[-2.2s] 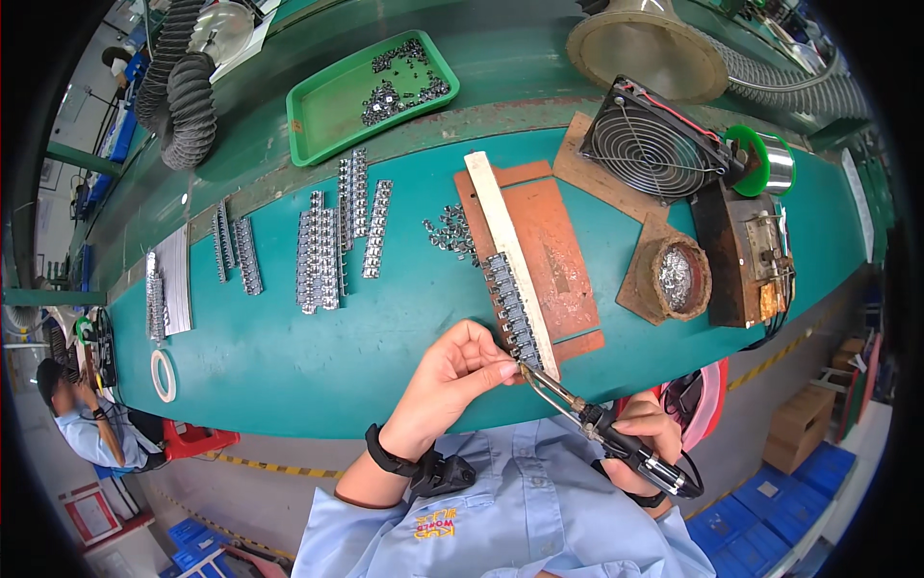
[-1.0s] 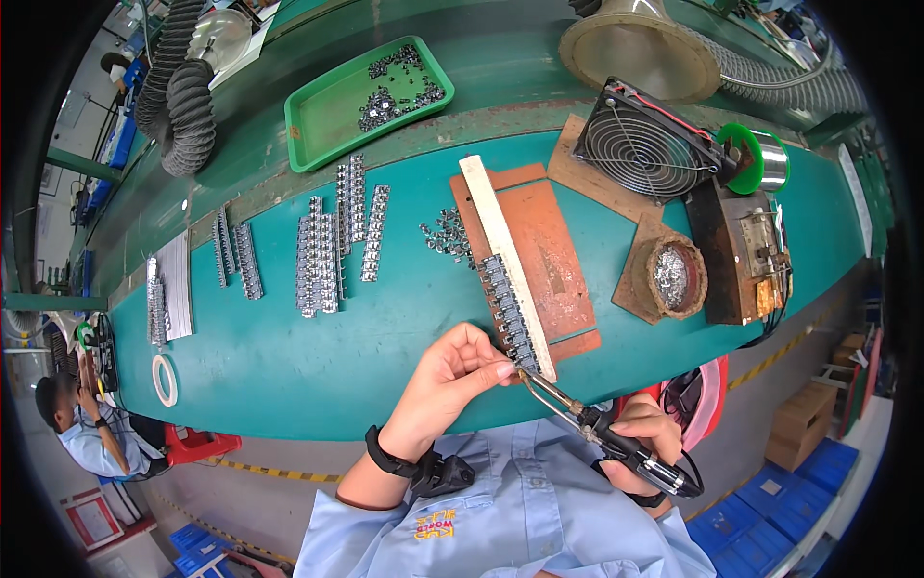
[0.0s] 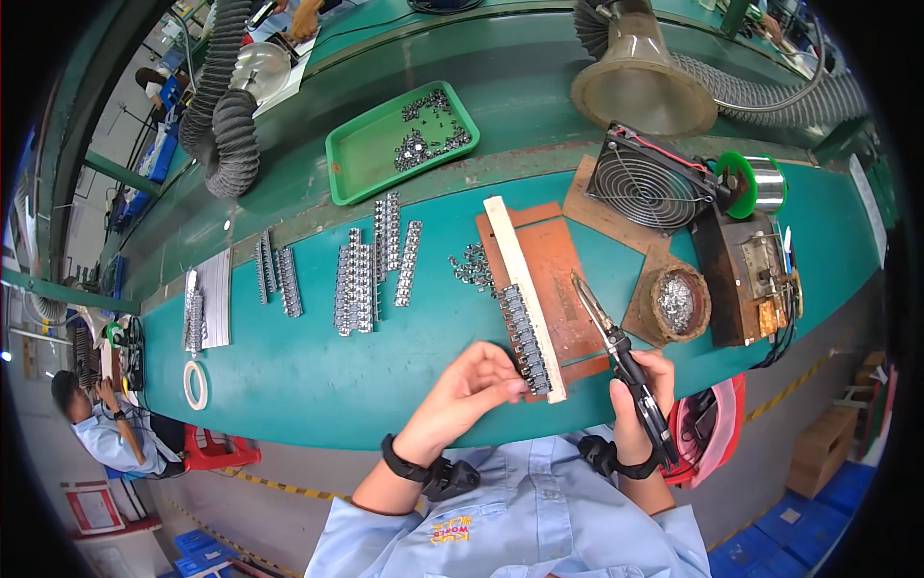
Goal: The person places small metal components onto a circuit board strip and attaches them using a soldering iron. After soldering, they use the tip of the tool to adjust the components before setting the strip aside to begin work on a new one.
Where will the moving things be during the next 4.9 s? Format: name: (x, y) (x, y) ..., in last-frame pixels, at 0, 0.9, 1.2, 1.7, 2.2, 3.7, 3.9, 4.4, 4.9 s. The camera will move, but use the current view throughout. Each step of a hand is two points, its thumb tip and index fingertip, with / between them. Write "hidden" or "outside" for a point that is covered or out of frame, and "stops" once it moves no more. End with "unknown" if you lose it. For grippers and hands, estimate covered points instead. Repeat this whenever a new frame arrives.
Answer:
black soldering iron: (630, 373) (629, 363) (627, 364) (628, 372) (627, 374) (580, 400) (578, 401) (581, 399) (617, 384)
small metal component: hidden (474, 269) (491, 339) (519, 396) (521, 402) (532, 432) (531, 428) (537, 426) (527, 399)
left hand: (514, 379)/(506, 369) (468, 279)/(466, 274) (480, 337)/(486, 324) (508, 392)/(513, 384) (508, 407)/(511, 397) (520, 436)/(526, 426) (520, 430)/(521, 422) (523, 427)/(524, 423) (518, 395)/(521, 404)
right hand: (610, 384)/(636, 356) (617, 382)/(637, 356) (616, 383)/(636, 356) (607, 381)/(632, 356) (603, 390)/(629, 364) (539, 435)/(562, 413) (539, 433)/(560, 413) (551, 430)/(568, 410) (587, 400)/(602, 387)

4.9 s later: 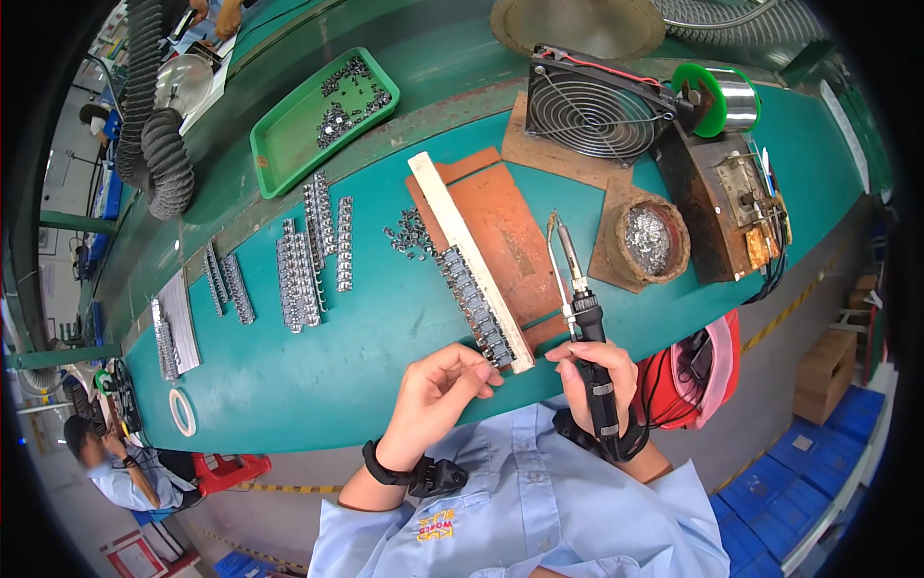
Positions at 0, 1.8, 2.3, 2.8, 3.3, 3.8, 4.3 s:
black soldering iron: (592, 341) (602, 427) (609, 426) (605, 429) (671, 353) (606, 352) (609, 425)
right hand: (561, 363)/(574, 347) (593, 454)/(603, 411) (601, 455)/(612, 410) (596, 457)/(607, 412) (653, 367)/(678, 347) (588, 378)/(619, 341) (600, 454)/(621, 413)

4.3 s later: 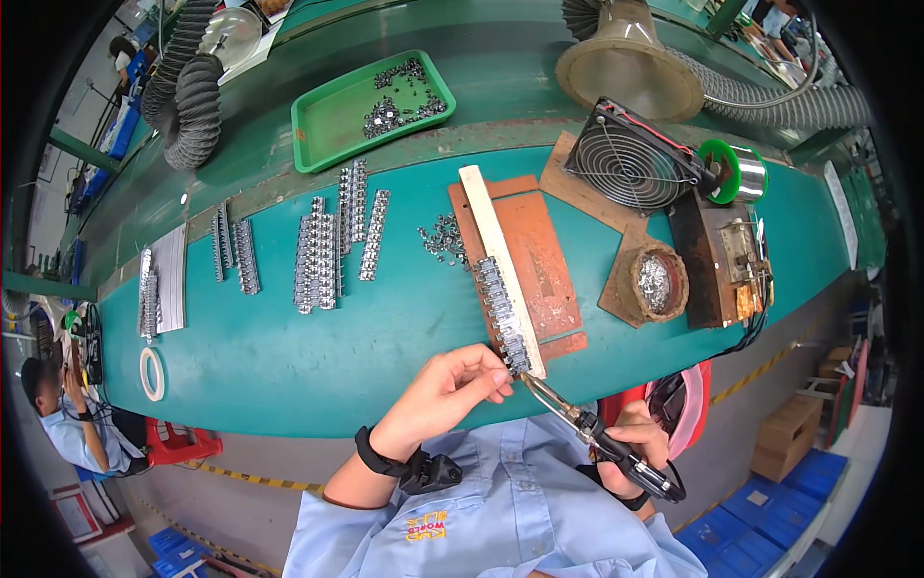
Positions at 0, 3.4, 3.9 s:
black soldering iron: (603, 439) (616, 430) (659, 380)
right hand: (593, 466)/(615, 429) (607, 457)/(623, 417) (638, 387)/(663, 361)

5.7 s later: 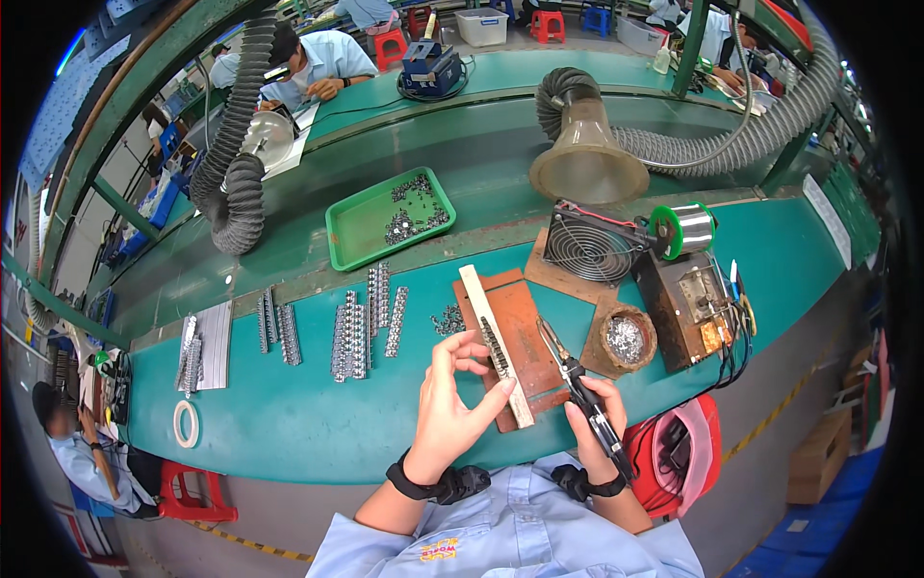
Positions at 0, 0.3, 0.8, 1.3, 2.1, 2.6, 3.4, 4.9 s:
black soldering iron: (583, 394) (585, 394) (592, 395) (587, 391) (585, 394) (583, 397) (601, 381) (602, 362)
circuit board strip with components: (495, 350) (493, 346) (411, 354) (288, 330) (292, 322) (296, 317) hidden hidden
bunch of circuit board strips: (279, 328) (279, 328) (279, 328) (279, 328) (281, 321) (281, 314) (277, 303) (339, 172)
left hand: (510, 385)/(472, 336) (508, 378)/(475, 332) (417, 393)/(401, 362) (295, 352)/(278, 344) (304, 338)/(281, 333) (310, 335)/(283, 326) (291, 317)/(264, 311) (333, 151)/(313, 173)
right hand: (568, 406)/(585, 382) (567, 405)/(584, 381) (577, 404)/(590, 379) (577, 405)/(587, 378) (574, 408)/(586, 381) (570, 411)/(586, 385) (585, 393)/(596, 367) (587, 417)/(602, 397)

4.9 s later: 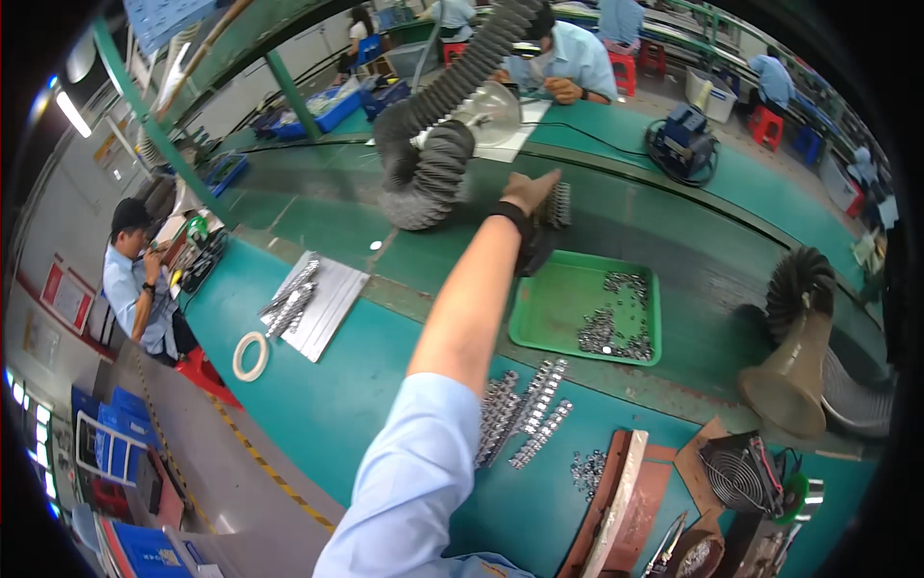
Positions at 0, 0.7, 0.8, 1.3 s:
black soldering iron: (664, 556) outside outside outside
circuit board strip: (488, 412) (488, 412) (466, 415) (472, 414)
left hand: (554, 177)/(518, 182) (474, 393)/(458, 378) (478, 405)/(463, 388) (483, 400)/(475, 377)

